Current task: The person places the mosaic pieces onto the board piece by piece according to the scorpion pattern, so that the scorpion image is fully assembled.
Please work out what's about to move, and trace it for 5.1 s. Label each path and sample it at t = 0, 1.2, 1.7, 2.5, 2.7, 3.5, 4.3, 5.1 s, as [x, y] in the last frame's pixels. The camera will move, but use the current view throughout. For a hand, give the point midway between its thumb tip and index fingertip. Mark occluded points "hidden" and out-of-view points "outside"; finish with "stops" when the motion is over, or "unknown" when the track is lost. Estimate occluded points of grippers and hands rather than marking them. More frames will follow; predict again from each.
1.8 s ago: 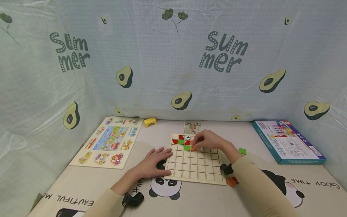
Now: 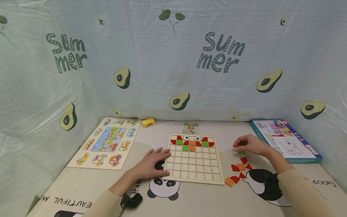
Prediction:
green square mosaic tile: [241, 152] [237, 151] [217, 145] [199, 148] stops
right hand: [231, 148] [233, 149] [214, 144] [196, 146] [196, 147] [197, 148] [197, 148] [205, 148]

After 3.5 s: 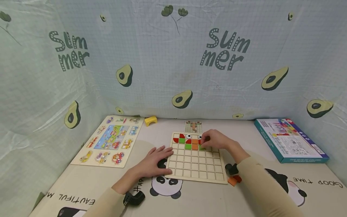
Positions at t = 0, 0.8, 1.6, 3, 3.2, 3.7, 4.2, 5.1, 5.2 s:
red quarter-circle mosaic tile: [238, 167] [238, 167] [238, 167] [237, 166] [237, 166] [237, 166] [235, 166] [232, 163] [231, 161]
right hand: [199, 146] [200, 147] [208, 147] [232, 165] [234, 165] [233, 167] [232, 167] [227, 164] [225, 162]

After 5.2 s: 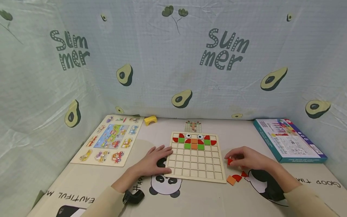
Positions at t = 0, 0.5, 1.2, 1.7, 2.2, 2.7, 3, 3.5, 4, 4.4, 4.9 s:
red quarter-circle mosaic tile: [230, 161] [217, 154] [201, 145] [194, 144] [192, 144] [189, 148] [189, 150] stops
right hand: [225, 162] [213, 155] [196, 147] [192, 145] [187, 144] [185, 146] [184, 147] stops

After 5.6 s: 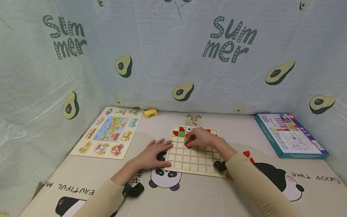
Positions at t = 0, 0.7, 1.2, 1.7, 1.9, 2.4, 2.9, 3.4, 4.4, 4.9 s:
orange square mosaic tile: hidden hidden [244, 161] [244, 161] [244, 161] [244, 160] [244, 160] [244, 160] [241, 155] [221, 146]
right hand: [185, 146] [192, 141] [205, 144] [220, 150] [226, 153] [239, 156] [239, 158] [240, 160] [237, 152] [218, 144]

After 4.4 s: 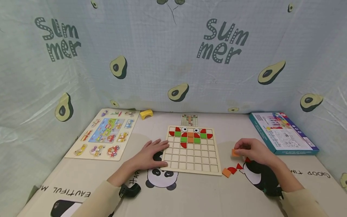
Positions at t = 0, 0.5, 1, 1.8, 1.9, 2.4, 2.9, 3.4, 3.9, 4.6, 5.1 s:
orange square mosaic tile: [235, 153] [216, 145] [200, 140] [191, 145] stops
right hand: [232, 151] [213, 143] [198, 138] [188, 142] [188, 143] [188, 144] [188, 145] [188, 145] [194, 142] [213, 140] [227, 144]

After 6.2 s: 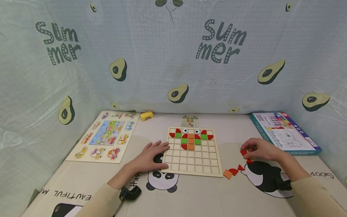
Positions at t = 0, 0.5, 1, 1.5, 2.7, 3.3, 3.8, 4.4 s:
red quarter-circle mosaic tile: [244, 153] [244, 153] [237, 150] [222, 147] [199, 146] stops
right hand: [240, 153] [239, 154] [232, 151] [218, 148] [195, 148] [196, 148] [196, 148] [198, 146]

